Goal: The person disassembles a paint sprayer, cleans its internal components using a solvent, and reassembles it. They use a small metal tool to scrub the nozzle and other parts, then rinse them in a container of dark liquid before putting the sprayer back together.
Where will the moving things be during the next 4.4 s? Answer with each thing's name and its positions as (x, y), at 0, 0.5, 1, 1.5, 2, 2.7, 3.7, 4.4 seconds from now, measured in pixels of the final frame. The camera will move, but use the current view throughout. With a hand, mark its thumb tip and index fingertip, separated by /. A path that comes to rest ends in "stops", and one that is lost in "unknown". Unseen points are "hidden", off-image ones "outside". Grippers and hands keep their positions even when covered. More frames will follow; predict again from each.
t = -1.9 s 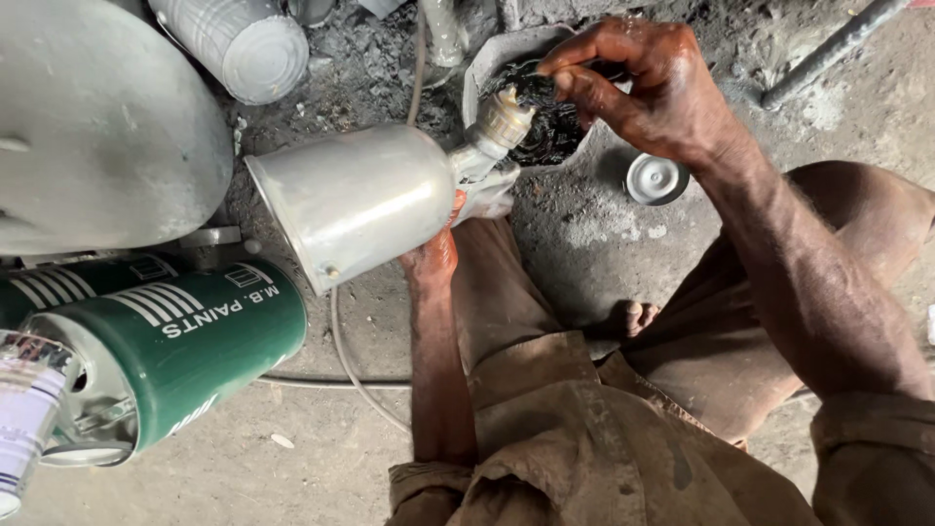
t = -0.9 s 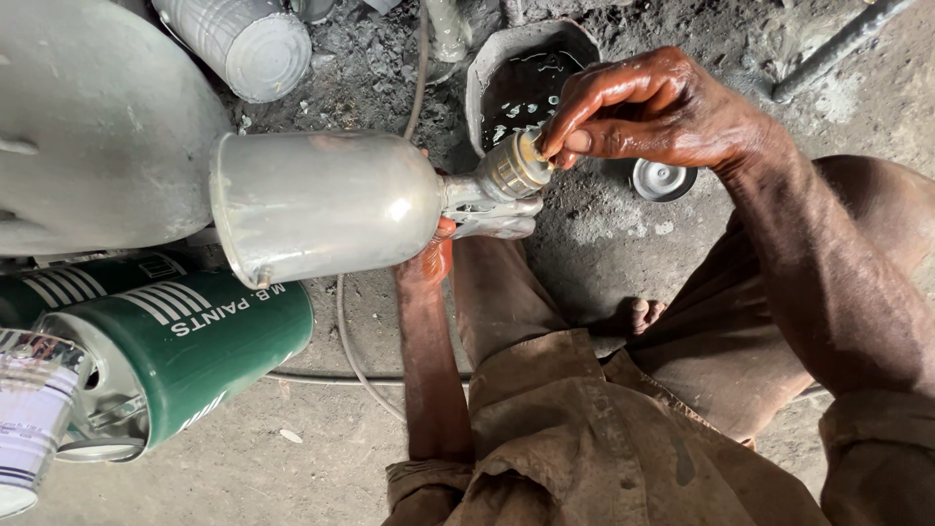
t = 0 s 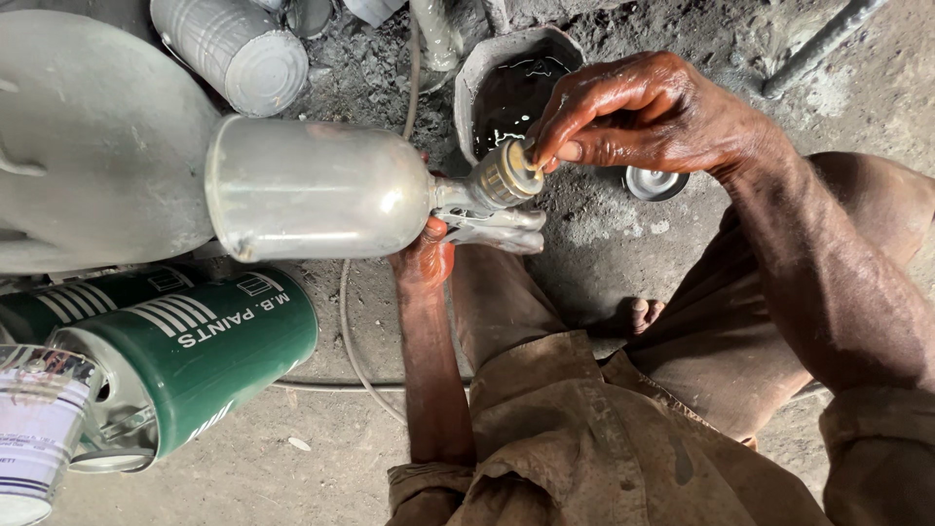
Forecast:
silver paint spray gun with cup: (377, 193) (370, 173) (375, 165) (376, 157) (359, 159) (354, 162) (360, 159) (223, 235)
round brass and steel nozzle cap: (508, 172) (502, 163) (510, 159) (495, 172) (486, 182) (487, 186) (484, 208) (373, 241)
thin metal cleaning pin: (536, 165) hidden hidden hidden (519, 188) (516, 183) hidden hidden
left hand: (433, 226)/(408, 165) (429, 212)/(402, 170) (431, 212)/(402, 169) (416, 208)/(405, 170) (406, 217)/(394, 178) (404, 216)/(398, 193) (404, 222)/(390, 168) (336, 272)/(300, 214)
right hand: (567, 157)/(546, 157) (563, 155)/(549, 153) (562, 162)/(551, 158) (543, 177)/(541, 168) (548, 190)/(534, 184) (544, 194)/(538, 183) (554, 206)/(546, 204) (614, 83)/(603, 70)

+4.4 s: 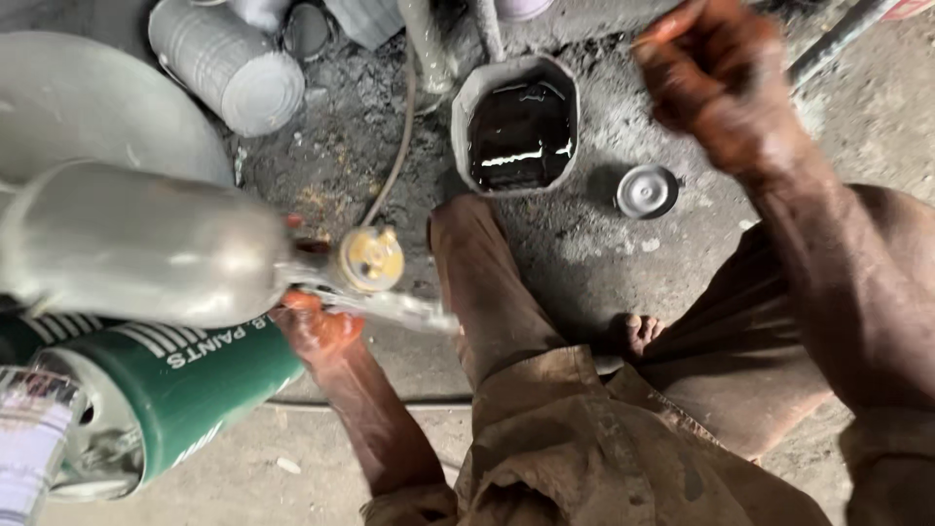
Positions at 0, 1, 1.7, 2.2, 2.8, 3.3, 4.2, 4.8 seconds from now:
silver paint spray gun with cup: (219, 254) (333, 236) (361, 268) (362, 243) (380, 248) (385, 224) (383, 234) (349, 245)
round brass and steel nozzle cap: (370, 259) (482, 182) (490, 192) (490, 177) (506, 165) (525, 164) (529, 159) (489, 177)
thin metal cleaning pin: hidden (518, 161) (509, 170) (518, 163) hidden hidden (551, 136) (574, 158)
left hand: (332, 291)/(296, 232) (416, 257)/(355, 222) (395, 272)/(341, 228) (420, 262)/(371, 222) (444, 263)/(404, 225) (457, 258)/(418, 221) (469, 256)/(435, 224) (438, 261)/(404, 235)
right hand: (605, 107)/(594, 95) (541, 167)/(550, 157) (537, 190)/(532, 169) (544, 178)/(537, 158) (555, 165)/(545, 143) (579, 149)/(569, 135) (583, 135)/(577, 129) (595, 157)/(595, 150)

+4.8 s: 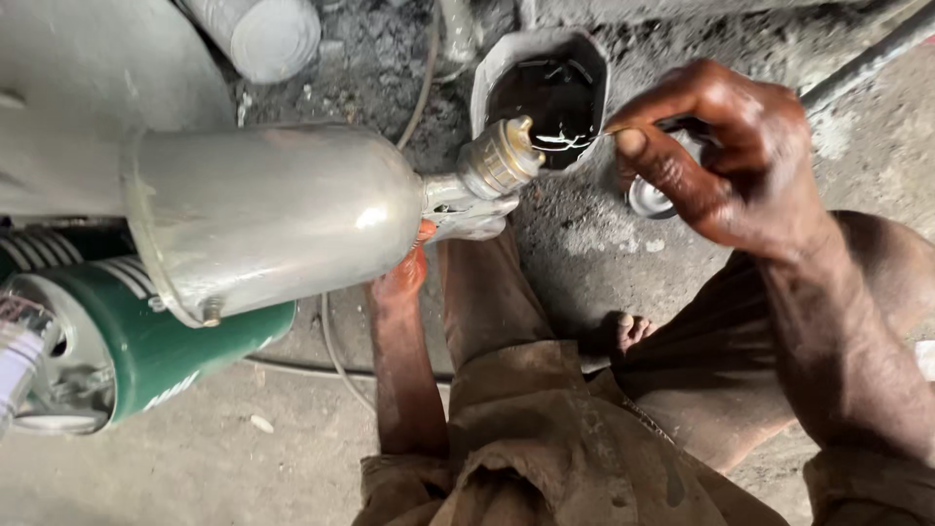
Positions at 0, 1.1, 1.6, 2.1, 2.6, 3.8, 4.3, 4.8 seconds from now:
silver paint spray gun with cup: (348, 207) (352, 202) (363, 187) (372, 182) (373, 194) (398, 193) (481, 144) (723, 5)
round brass and steel nozzle cap: (501, 156) (522, 204) (526, 201) (522, 205) (513, 209) (487, 142) (543, 82) (602, 52)
thin metal cleaning pin: (596, 142) (569, 207) (574, 204) (571, 214) hidden hidden hidden hidden
left hand: (438, 236)/(406, 204) (430, 237)/(406, 211) (432, 239)/(403, 193) (432, 233)/(398, 177) (422, 245)/(391, 190) (446, 220)/(416, 194) (548, 190)/(537, 171) (572, 107)/(551, 57)
right hand: (618, 144)/(618, 136) (597, 203)/(581, 192) (607, 205)/(588, 196) (598, 216)/(580, 201) (580, 220)/(567, 214) unknown

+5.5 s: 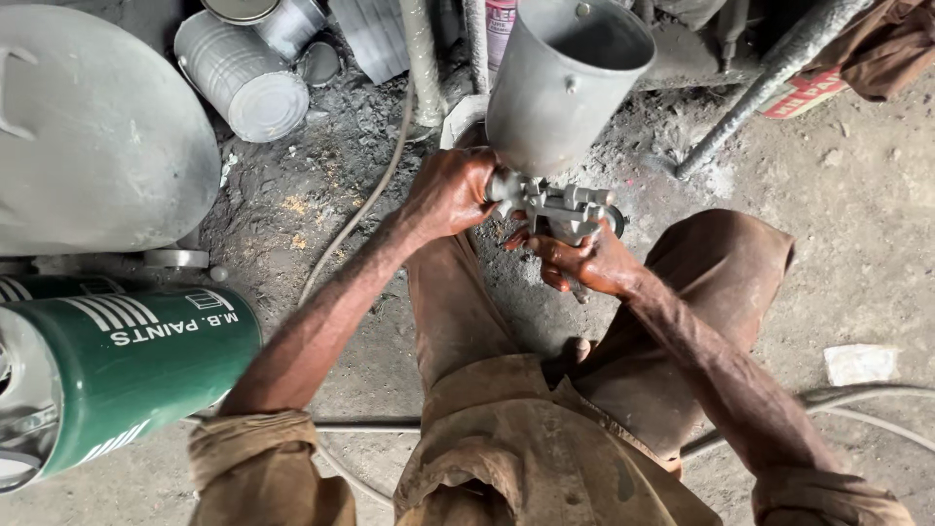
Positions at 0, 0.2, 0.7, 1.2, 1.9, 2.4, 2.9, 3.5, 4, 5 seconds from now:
silver paint spray gun with cup: (548, 129) (546, 131) (534, 139) (630, 119) (651, 133) (646, 138) (634, 133) (642, 138) (652, 136) (669, 128)
round brass and steel nozzle cap: (486, 186) (484, 189) (459, 191) (523, 159) (527, 160) (528, 161) (526, 158) (532, 161) (534, 151) (468, 134)
left hand: (507, 196)/(495, 178) (502, 206)/(494, 182) (466, 238)/(485, 158) (516, 191)/(518, 132) (516, 191)/(522, 132) (517, 181)/(518, 127) (519, 174)/(539, 137) (520, 142)/(529, 135) (523, 146)/(532, 121) (416, 117)/(481, 108)
right hand: (534, 245)/(518, 224) (531, 249)/(516, 226) (538, 251)/(515, 236) (588, 228)/(566, 223) (594, 234)/(570, 229) (593, 233)/(568, 232) (589, 232)/(565, 234) (587, 230)/(568, 225) (591, 229)/(570, 227) (608, 219)/(586, 215)

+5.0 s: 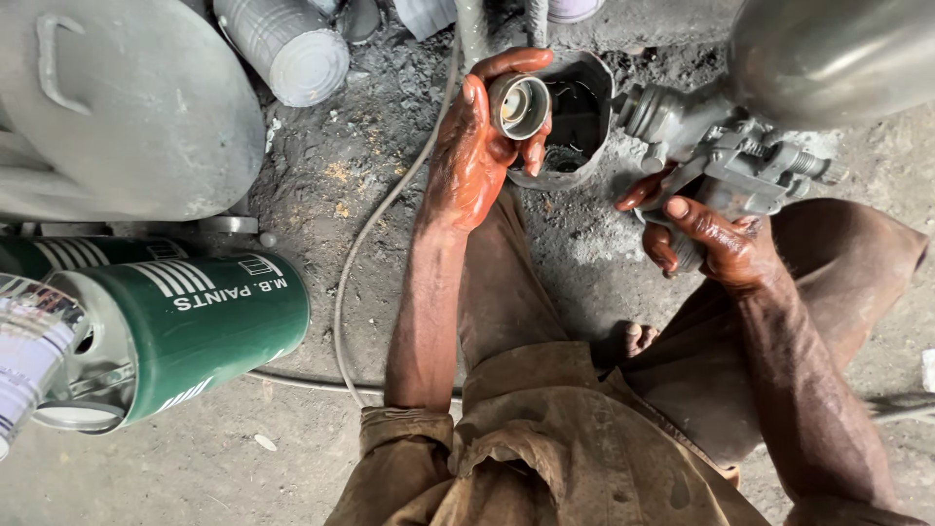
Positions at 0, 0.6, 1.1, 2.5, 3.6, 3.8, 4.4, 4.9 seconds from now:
silver paint spray gun with cup: (767, 95) (693, 88) (663, 93) (644, 93) (665, 98) (657, 103) stops
round brass and steel nozzle cap: (520, 105) (538, 102) hidden hidden (555, 97) (554, 96) (542, 87) (545, 96)
left hand: (462, 88)/(536, 74) (548, 106)/(555, 86) (557, 131)/(546, 136) (573, 108)/(569, 124) (562, 98)/(567, 62) (547, 100)/(553, 66) (541, 82)/(546, 59) (548, 85)/(557, 77)
right hand: (677, 204)/(649, 196) (641, 176)/(630, 155) (626, 186)/(619, 160) (616, 184)/(612, 155) (630, 182)/(625, 152) (629, 181)/(625, 157) (625, 183)/(623, 155) (623, 187)/(621, 155)

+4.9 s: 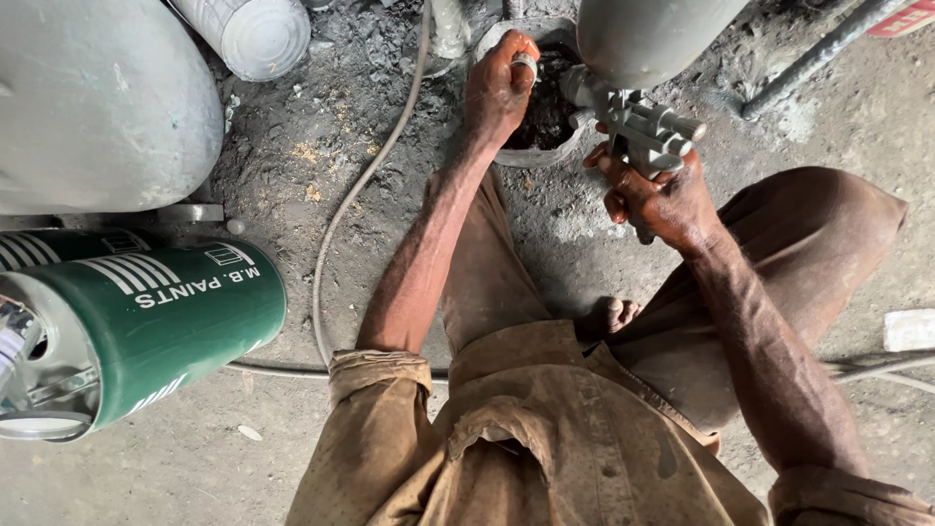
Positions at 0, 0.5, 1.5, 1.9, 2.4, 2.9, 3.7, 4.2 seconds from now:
round brass and steel nozzle cap: (523, 67) (524, 63) (530, 72) (522, 62) (525, 56) (525, 45) (498, 23) (510, 40)
left hand: (526, 55)/(535, 46) (525, 54)/(536, 42) (526, 58)/(537, 48) (522, 76)/(530, 24) (510, 52)/(531, 25) (534, 71)/(538, 12) (497, 51)/outside (506, 38)/(511, 8)

